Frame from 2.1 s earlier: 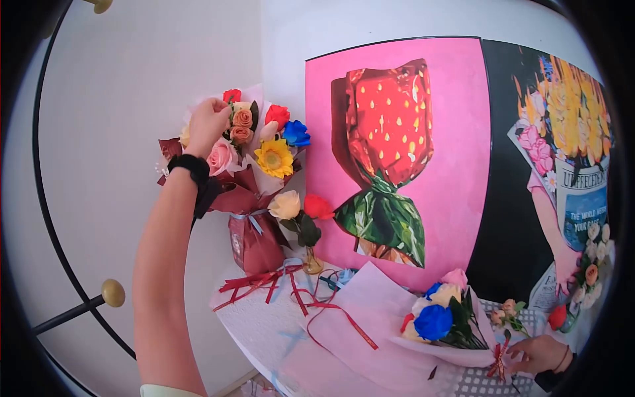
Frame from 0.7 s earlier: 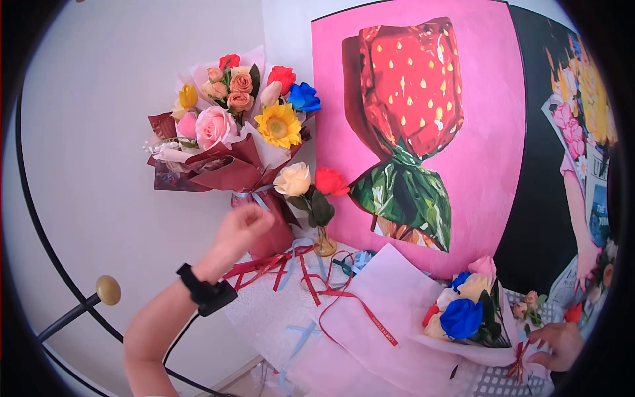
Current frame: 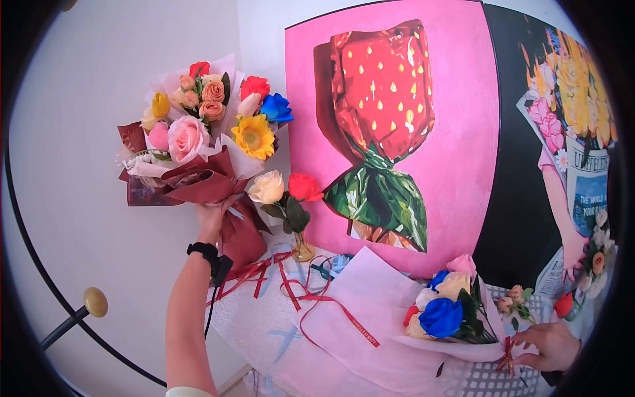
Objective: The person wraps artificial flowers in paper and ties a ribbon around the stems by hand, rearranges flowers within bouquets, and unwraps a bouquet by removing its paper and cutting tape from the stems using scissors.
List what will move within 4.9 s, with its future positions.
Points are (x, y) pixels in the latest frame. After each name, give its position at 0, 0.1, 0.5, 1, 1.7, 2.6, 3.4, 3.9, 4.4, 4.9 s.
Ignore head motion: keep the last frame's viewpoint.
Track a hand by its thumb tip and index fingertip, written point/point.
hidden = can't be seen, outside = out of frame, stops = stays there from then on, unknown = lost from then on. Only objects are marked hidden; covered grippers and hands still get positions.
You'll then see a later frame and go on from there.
large mixed bouquet in maroon paper: (206, 167) (198, 166) (175, 175) hidden hidden hidden hidden (282, 173) (267, 163) (251, 175)
peach rose bouquet in pink paper with blue ribbon: (204, 99) (202, 96) (177, 85) (206, 74) (573, 123) (492, 151) (574, 60) hidden hidden (580, 308)
left hand: (235, 195)/(219, 186) (227, 195)/(214, 186) (207, 209)/(198, 202) unknown
right hand: (512, 366)/(518, 344) (512, 365)/(516, 344) (513, 352)/(516, 329) (551, 91)/(505, 78) (567, 152)/(509, 94) (521, 97)/(483, 77) unknown

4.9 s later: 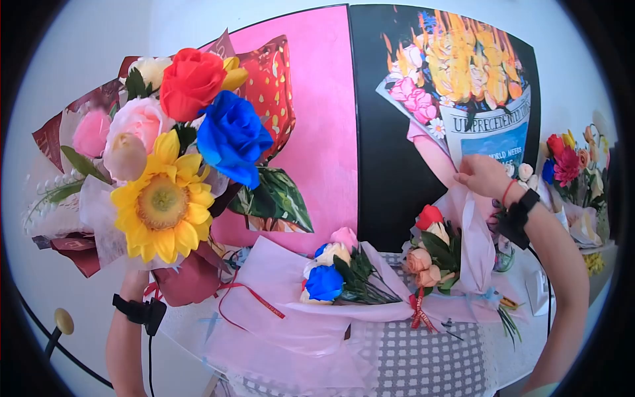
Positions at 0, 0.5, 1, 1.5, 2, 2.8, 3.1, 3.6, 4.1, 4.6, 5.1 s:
peach rose bouquet in pink paper with blue ribbon: (456, 256) (422, 273) stops
blue and cream rose bouquet in pink paper with red ribbon: (357, 280) (357, 280) (342, 286) (364, 242) outside outside outside (214, 29) (202, 22) (177, 68) (172, 70)
right hand: (455, 185)/(464, 187) (401, 289)/(415, 281) (363, 309)/(376, 294) (406, 258)/(407, 239) outside outside outside (185, 83)/(202, 86) (190, 58)/(200, 51) (185, 103)/(190, 96) (137, 83)/outside

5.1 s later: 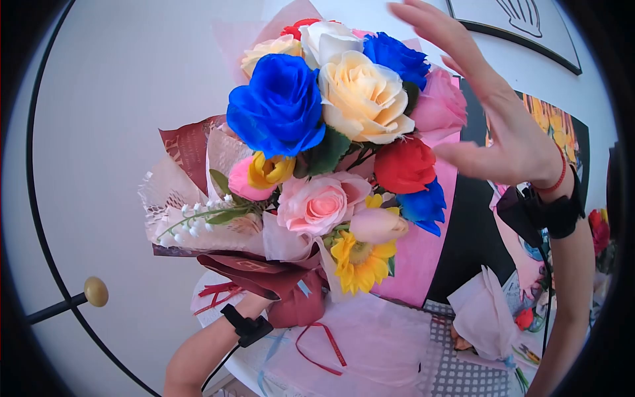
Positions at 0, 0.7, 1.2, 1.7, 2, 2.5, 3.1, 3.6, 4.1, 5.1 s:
large mixed bouquet in maroon paper: hidden hidden hidden (284, 208) (286, 208) (288, 207) (279, 198) (255, 186) (256, 197) (211, 196)
blue and cream rose bouquet in pink paper with red ribbon: (338, 102) (327, 102) (318, 102) (317, 111) (308, 108) (315, 110) (290, 109) (274, 91) (309, 103) (236, 106)
right hand: (414, 131)/(396, 11) (362, 93)/(354, 63) (348, 83)/(342, 58) (345, 95)/(339, 51) (352, 103)/(348, 75) (354, 111)/(350, 79) (396, 115)/(392, 87) (440, 173)/(434, 160) (438, 203)/(431, 192) (399, 255)/(394, 242)

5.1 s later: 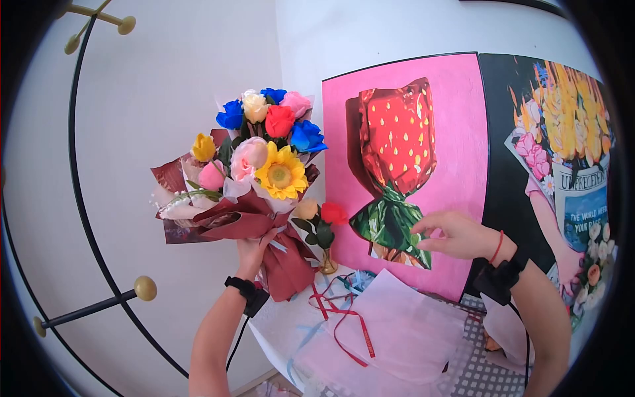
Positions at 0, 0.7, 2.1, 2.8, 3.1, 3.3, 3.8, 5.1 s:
large mixed bouquet in maroon paper: (248, 198) (287, 228) (363, 293) (350, 283) (357, 284) (348, 250) (300, 220) (284, 230)
blue and cream rose bouquet in pink paper with red ribbon: (260, 114) (347, 85) (521, 134) (463, 124) (461, 116) (402, 93) (324, 91) (292, 71)
left hand: (274, 230)/(263, 224) (288, 303)/(285, 289) (289, 268)/(285, 247) (287, 276)/(285, 256) (291, 278)/(289, 257) (299, 276)/(299, 255) (292, 275)/(291, 256) (315, 294)/(319, 278)
right hand: (422, 248)/(418, 234) (454, 114)/(422, 126) (572, 217)/(603, 134) (541, 196)/(554, 120) (534, 179)/(545, 118) (500, 153)/(488, 88) (443, 87)/(437, 45) (182, 176)/(191, 171)

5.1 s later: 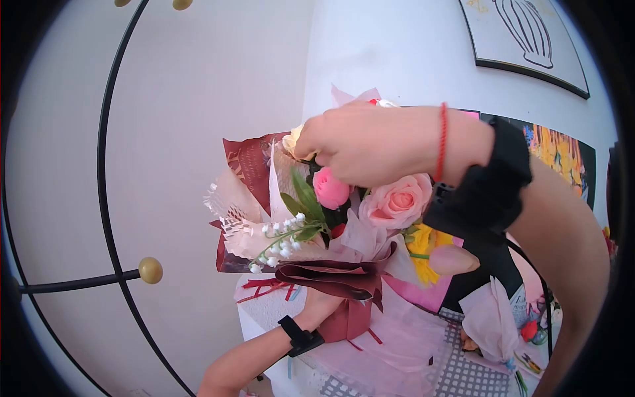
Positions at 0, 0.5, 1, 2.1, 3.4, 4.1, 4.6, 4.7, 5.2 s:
large mixed bouquet in maroon paper: (332, 228) (319, 208) hidden (285, 190) (264, 196) stops
blue and cream rose bouquet in pink paper with red ribbon: (367, 104) (348, 116) hidden (304, 97) (289, 145) (294, 145) stops
left hand: (354, 284)/(356, 270) (346, 257)/(341, 254) unknown
right hand: (335, 160)/(323, 159) (493, 172)/(486, 154) (474, 133)/(463, 122) (470, 144)/(462, 144) (462, 275)/(460, 272) (464, 304)/(461, 296) (459, 324)/(455, 314) stops

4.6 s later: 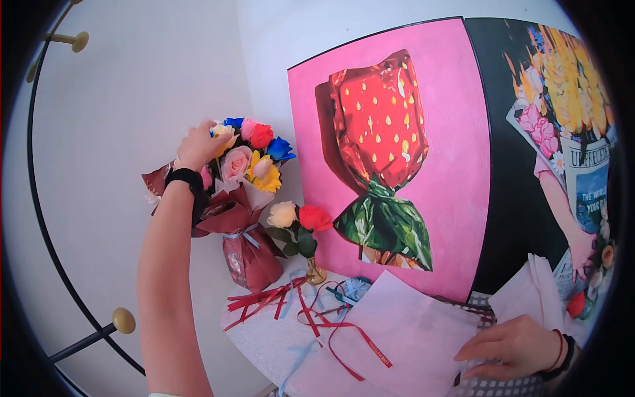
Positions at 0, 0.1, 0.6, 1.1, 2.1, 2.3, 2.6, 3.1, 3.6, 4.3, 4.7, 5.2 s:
peach rose bouquet in pink paper with blue ribbon: (528, 303) (528, 303) (528, 303) (528, 303) (528, 303) (528, 303) (528, 303) (528, 303) (534, 315) (514, 184) (496, 216) (523, 252)
left hand: (227, 134)/(211, 123) (227, 138)/(214, 130) (215, 142)/(203, 134) (369, 183)/(353, 158) (522, 337)/(524, 328) (522, 334)/(523, 329) (519, 335)/(522, 331) (508, 322)/(514, 317) (508, 313)/(511, 311) (497, 290)/(477, 224) (499, 307)/(489, 258) (468, 295)/(473, 262)
right hand: (466, 376)/(462, 359) (467, 376)/(462, 360) (470, 375)/(464, 359) (481, 379)/(480, 359) (513, 386)/(515, 359) (520, 377)/(524, 352) (524, 368)/(527, 343) unknown

